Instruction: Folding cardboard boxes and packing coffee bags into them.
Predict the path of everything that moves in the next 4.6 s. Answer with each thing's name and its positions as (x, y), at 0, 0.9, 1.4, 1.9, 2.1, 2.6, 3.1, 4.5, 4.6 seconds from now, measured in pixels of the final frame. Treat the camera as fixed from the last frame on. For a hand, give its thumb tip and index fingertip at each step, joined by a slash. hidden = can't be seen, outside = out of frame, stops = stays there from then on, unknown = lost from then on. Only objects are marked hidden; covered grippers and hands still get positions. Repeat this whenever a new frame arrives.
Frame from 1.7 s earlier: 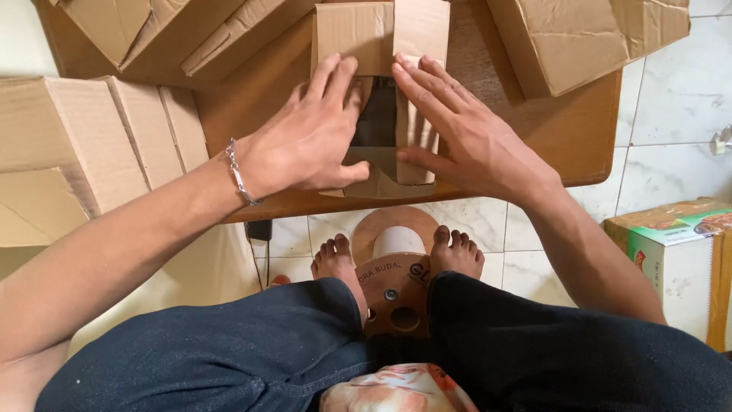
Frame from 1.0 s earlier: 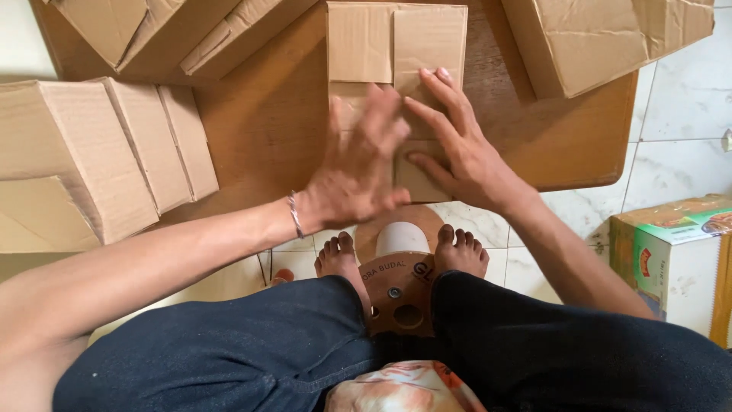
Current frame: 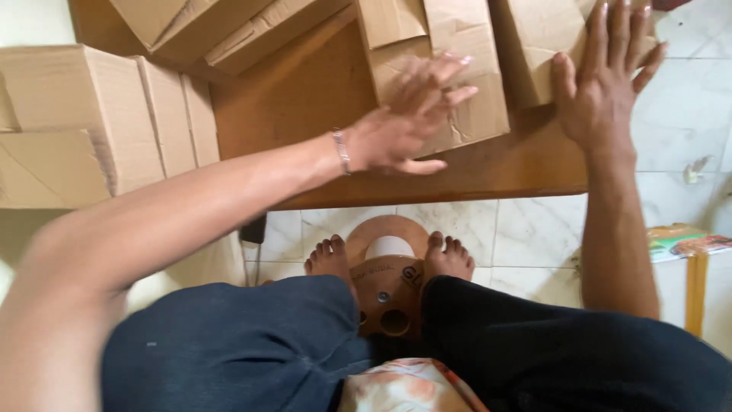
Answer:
brown cardboard box: (435, 63) (416, 79) (569, 11) (517, 31) stops
brown cardboard box: (566, 40) (551, 30) hidden hidden hidden hidden hidden hidden hidden
brown cardboard box: (189, 23) (189, 23) (189, 23) outside outside (361, 129) (362, 127) (340, 126) (342, 129)
left hand: (447, 170)/(474, 87) (384, 147)/(342, 111) (499, 107)/(455, 58) (260, 19)/outside (239, 20)/outside (312, 156)/(378, 158) (317, 147)/(337, 156) (342, 134)/(299, 157) (309, 134)/(296, 141)
right hand: (559, 54)/(602, 4) (451, 152)/(473, 104) (657, 59)/(666, 14) (600, 86)/(649, 4) (526, 102)/(544, 31) (411, 198)/(406, 158) (375, 164)/(374, 152) (405, 185)/(408, 175) (403, 189)/(399, 173)

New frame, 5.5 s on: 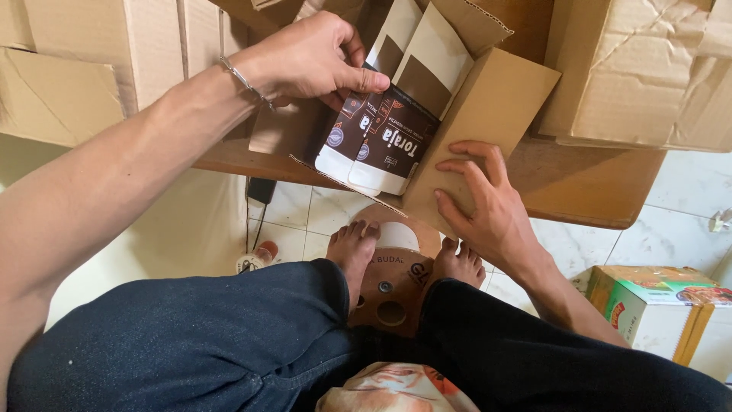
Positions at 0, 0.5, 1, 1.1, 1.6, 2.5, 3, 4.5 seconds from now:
brown cardboard box: (395, 120) (398, 111) (403, 116) (402, 116) (378, 126) (389, 132) (386, 131) (384, 120)
black and white Toraja coffee bags: (383, 128) (400, 122) (405, 135) stops
left hand: (389, 83)/(359, 72) (357, 99)/(339, 84) (369, 110)/(388, 53) (355, 94)/(399, 70) (347, 237)/(347, 176) (344, 183)/(339, 124) (323, 228)/(337, 134) (304, 189)/(315, 123)
right hand: (440, 192)/(441, 170) (440, 194)/(441, 168) (430, 208)/(450, 154) (432, 206)/(453, 155) (399, 212)/(398, 163) (382, 220)/(421, 168) (382, 223)/(408, 166) (399, 225)/(410, 167)

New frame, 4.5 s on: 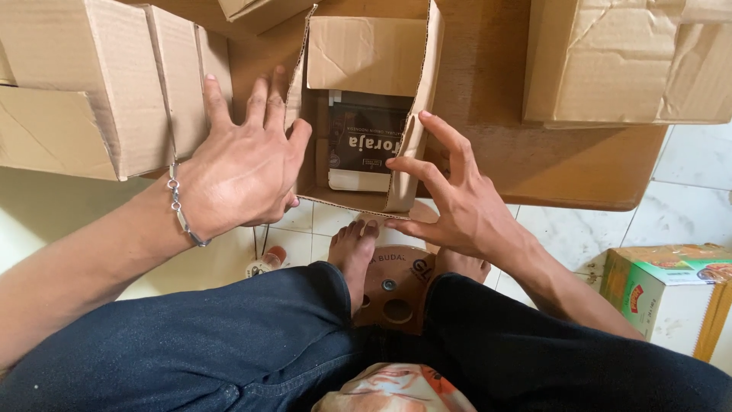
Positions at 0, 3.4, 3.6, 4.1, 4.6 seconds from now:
brown cardboard box: (364, 117) (367, 101) stops
right hand: (387, 222)/(391, 163) outside/(457, 0) (413, 5)/outside (407, 25)/(428, 15) (419, 27)/(389, 6)

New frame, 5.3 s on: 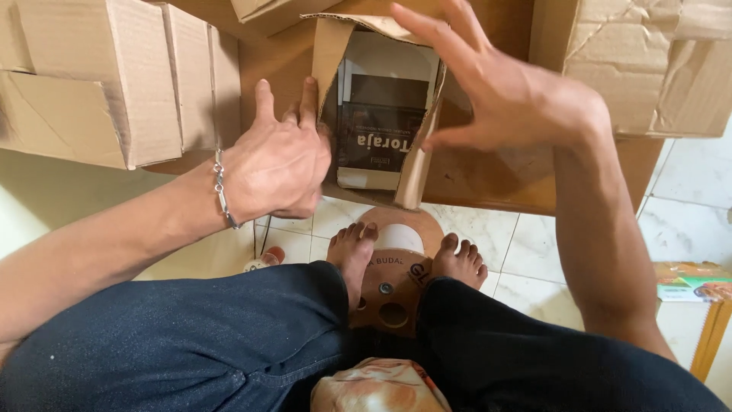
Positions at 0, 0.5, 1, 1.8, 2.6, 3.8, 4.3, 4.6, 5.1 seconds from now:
brown cardboard box: (377, 109) (375, 109) (372, 112) (368, 115) (455, 55) (455, 38) stops
brown cardboard box: (274, 14) (274, 14) (274, 14) (274, 14) (274, 14) (274, 14) (313, 65) (327, 84) (343, 106)
left hand: (309, 184)/(296, 158) (360, 186)/(317, 133) (373, 180)/(349, 102) (373, 152)/(359, 89) (407, 117)/(463, 10) unknown
right hand: (427, 146)/(393, 15) (403, 140)/(439, 21) (385, 110)/(406, 39) (372, 173)/(386, 99) (462, 167)/(454, 155) outside outside unknown

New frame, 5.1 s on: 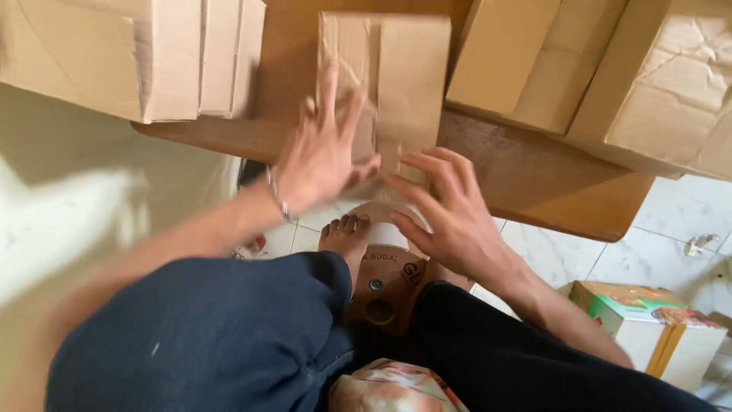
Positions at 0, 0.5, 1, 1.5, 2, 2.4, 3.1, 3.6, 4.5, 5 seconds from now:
brown cardboard box: (381, 103) (375, 126) (355, 121) (380, 112) (373, 120) (378, 115) (369, 120) (378, 109) (361, 124) (358, 124)
black and white Toraja coffee bags: hidden hidden (350, 121) (350, 121) (350, 121) (359, 111) (372, 117) (355, 103) stops
left hand: (374, 155)/(363, 80) (358, 167)/(329, 114) (286, 141)/(271, 103) (334, 134)/(360, 109) (361, 173)/(354, 170) (386, 158)/(392, 159) (338, 143)/(344, 151) (362, 161)/(397, 129) (340, 231)/(373, 122) (328, 154)/(323, 113)
right hand: (390, 211)/(390, 175) (361, 175)/(369, 133) (382, 159)/(405, 135) (469, 161)/(457, 128) (480, 162)/(476, 119) (483, 156)/(486, 108) (480, 151)/(482, 101) (461, 155)/(474, 105) (409, 159)/(440, 92) (387, 180)/(416, 97)

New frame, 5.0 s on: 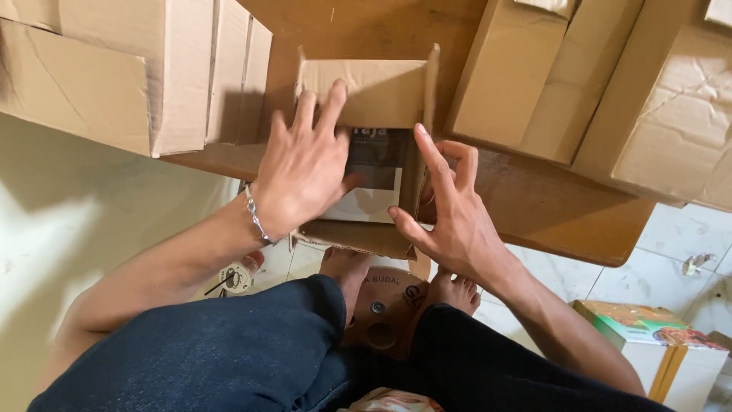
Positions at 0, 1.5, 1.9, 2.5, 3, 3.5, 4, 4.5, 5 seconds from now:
brown cardboard box: (364, 154) (368, 144) (368, 140) (364, 146) (361, 143) (362, 144) (361, 141) (363, 144) (367, 151)
left hand: (332, 182)/(328, 143) (357, 122)/(359, 88) (317, 110)/(317, 99) (313, 226)/(337, 157) (307, 228)/(334, 163) (313, 222)/(332, 175) (341, 145)/(333, 72) (344, 111)/(331, 40) (374, 128)/(380, 93)

